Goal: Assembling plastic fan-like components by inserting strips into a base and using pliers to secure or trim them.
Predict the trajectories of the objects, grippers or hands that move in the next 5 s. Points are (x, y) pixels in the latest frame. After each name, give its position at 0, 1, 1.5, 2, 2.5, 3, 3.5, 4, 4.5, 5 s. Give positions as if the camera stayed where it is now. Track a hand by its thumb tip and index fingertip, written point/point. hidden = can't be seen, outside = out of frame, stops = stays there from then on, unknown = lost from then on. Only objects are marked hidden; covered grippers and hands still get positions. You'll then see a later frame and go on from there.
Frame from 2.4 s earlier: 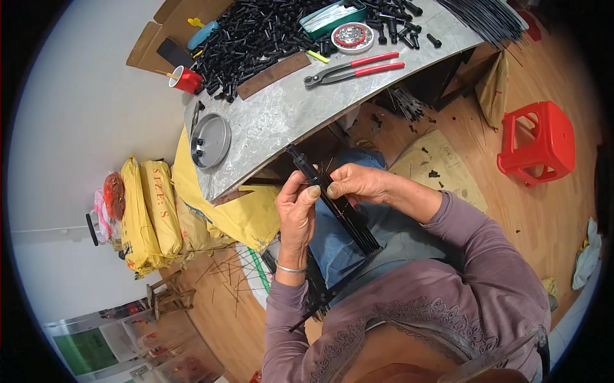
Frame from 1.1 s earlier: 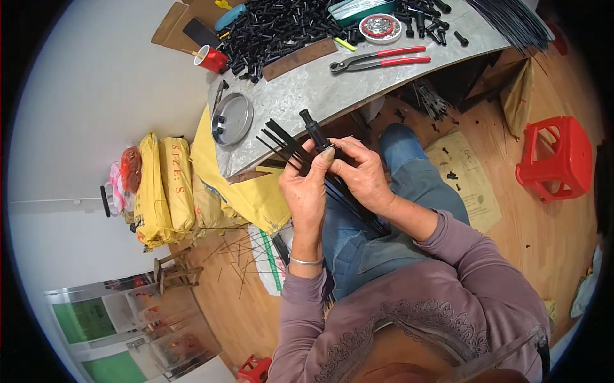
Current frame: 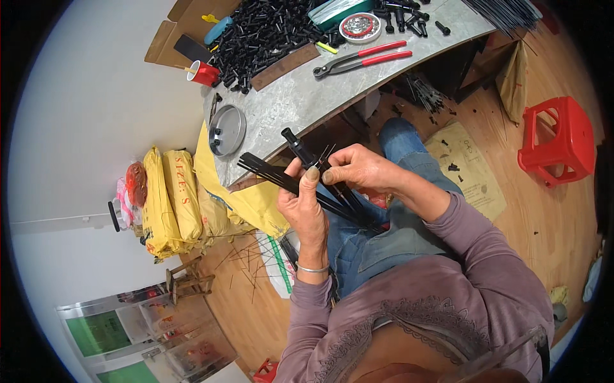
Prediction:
left hand: (312, 170)/(302, 156) (314, 175)/(306, 161) (311, 176)/(303, 163) (313, 180)/(303, 166) (314, 173)/(310, 162) (313, 182)/(308, 166) (310, 181)/(306, 163) (301, 182)/(309, 163) (296, 176)/(318, 160) (290, 169)/(311, 160)
right hand: (322, 178)/(338, 183) (325, 179)/(337, 182) (323, 185)/(338, 187) (321, 182)/(340, 183) (321, 192)/(343, 191) (322, 190)/(338, 191) (321, 185)/(338, 187) (320, 192)/(331, 181) (314, 188)/(311, 169) (322, 170)/(320, 150)

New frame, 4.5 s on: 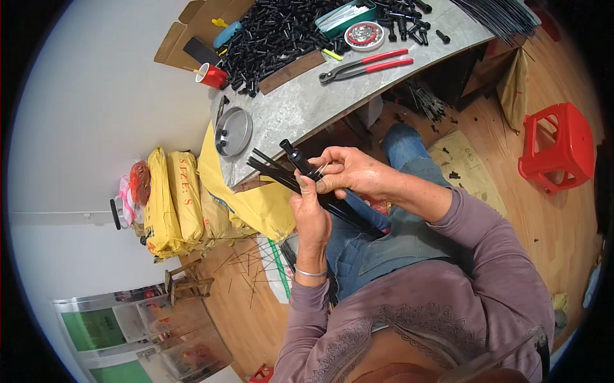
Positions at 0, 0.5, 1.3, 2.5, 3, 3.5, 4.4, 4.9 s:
red-handled pliers: (364, 65) (364, 65) (364, 65) (362, 157) (362, 156) (369, 171) (369, 194) (371, 198)
left hand: (300, 175)/(321, 161) (294, 169)/(314, 161) (295, 173)/(312, 166) (292, 168)/(314, 164) (296, 168)/(317, 162) (297, 173)/(323, 166) (294, 176)/(323, 171) (293, 180)/(327, 174)
right hand: (316, 187)/(314, 170) (324, 170)/(323, 152) (322, 163)/(323, 172) (386, 159)/(376, 145) (385, 162)/(376, 155) (389, 184)/(388, 185) (383, 207)/(385, 211) (383, 208)/(384, 213)

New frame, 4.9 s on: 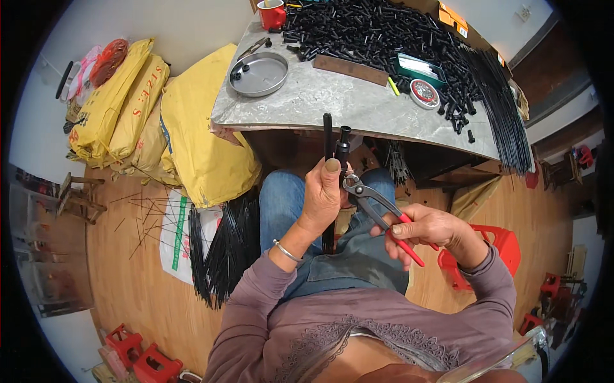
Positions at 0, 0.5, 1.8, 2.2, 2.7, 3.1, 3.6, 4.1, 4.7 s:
red-handled pliers: (386, 216) (369, 225) (405, 206) (402, 185) (413, 168) (395, 190) (396, 211) (400, 213) (403, 204)
left hand: (331, 160)/(348, 174) (317, 156)/(338, 169) (337, 153)/(352, 173) (332, 151)/(349, 165) (346, 154)/(345, 163) (348, 149)/(338, 166) (348, 154)/(345, 167) (332, 155)/(348, 167) (338, 158)/(348, 170)
right hand: (393, 230)/(376, 235) (366, 231)/(361, 250) (390, 220)/(408, 233) (411, 195)/(414, 184) (420, 178)/(421, 167) (395, 205)/(403, 193) (388, 234)/(382, 230) (391, 238)/(387, 240) (400, 232)/(402, 229)

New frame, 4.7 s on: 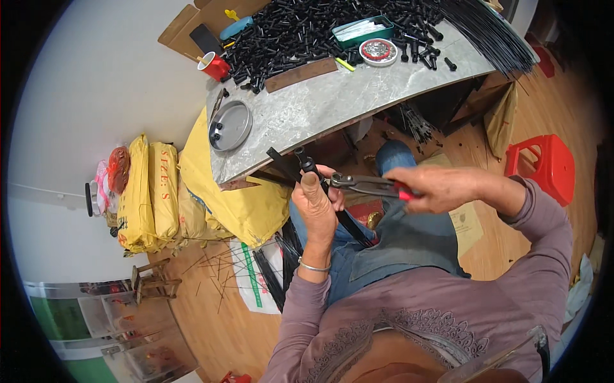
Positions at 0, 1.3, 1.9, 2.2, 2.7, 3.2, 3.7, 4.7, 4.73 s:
red-handled pliers: (386, 188) (397, 200) (387, 195) (386, 194) (381, 201) (380, 47) (372, 44) (352, 128) (349, 132)
left hand: (304, 176)/(330, 175) (310, 181)/(335, 178) (307, 179)/(338, 179) (305, 177)/(337, 179) (302, 171)/(338, 178) (304, 164)/(336, 166) unknown
right hand: (408, 210)/(412, 204) (409, 206)/(414, 220) (395, 211)/(387, 213) (393, 213)/(385, 212) (380, 213)/(395, 224) (389, 52)/(388, 49) (383, 48)/(387, 45) (337, 148)/(340, 154) (334, 155)/(336, 160)

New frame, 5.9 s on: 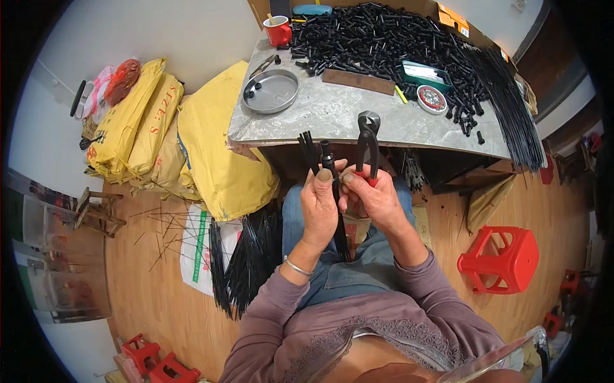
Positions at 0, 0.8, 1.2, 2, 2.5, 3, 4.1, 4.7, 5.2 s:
black umbrella rib bundle with plastic hub: (333, 201) (335, 200) (325, 197) (347, 201) (345, 199) (345, 196) (403, 184) (446, 162) (366, 205)
red-handled pliers: (367, 161) (363, 163) (381, 206) (401, 227) (406, 221) (401, 212) (397, 119) stops
left hand: (323, 170)/(343, 166) (326, 171)/(354, 171) (306, 157)/(343, 170) (335, 163)/(368, 188) (332, 158)/(361, 179) (332, 155)/(363, 178) (287, 168)/(316, 166) (455, 187)/(434, 131) (365, 164)/(366, 158)
right hand: (346, 176)/(343, 183) (348, 173)/(340, 172) (377, 222)/(364, 213) (389, 239)/(387, 248) (394, 226)/(390, 232) (387, 221)/(392, 228) (457, 181)/(444, 178) (422, 152)/(421, 156) (359, 183)/(368, 176)

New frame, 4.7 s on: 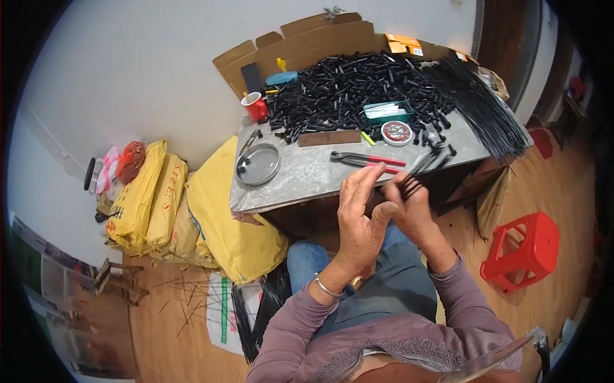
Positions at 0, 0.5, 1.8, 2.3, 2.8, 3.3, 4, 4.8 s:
black umbrella rib bundle with plastic hub: (413, 187) (352, 243) (362, 227) (362, 211) (354, 231) (344, 231) (336, 235) (343, 231)
small black plastic cap: (247, 161) (247, 161) (247, 161) hidden hidden hidden (314, 207) (322, 200)
left hand: (398, 209)/(380, 167) (340, 210)/(341, 205) (327, 134)/(332, 146) (291, 105)/(287, 105) (249, 166)/(246, 161) (266, 164)/(260, 158) (305, 204)/(316, 199) (316, 199)/(321, 197)
right hand: (387, 186)/(389, 190) (343, 227)/(351, 219) (357, 218)/(358, 218) (356, 214)/(358, 213) (345, 230)/(348, 228) (338, 224)/(340, 221) (324, 227)/(327, 228) (330, 223)/(333, 224)

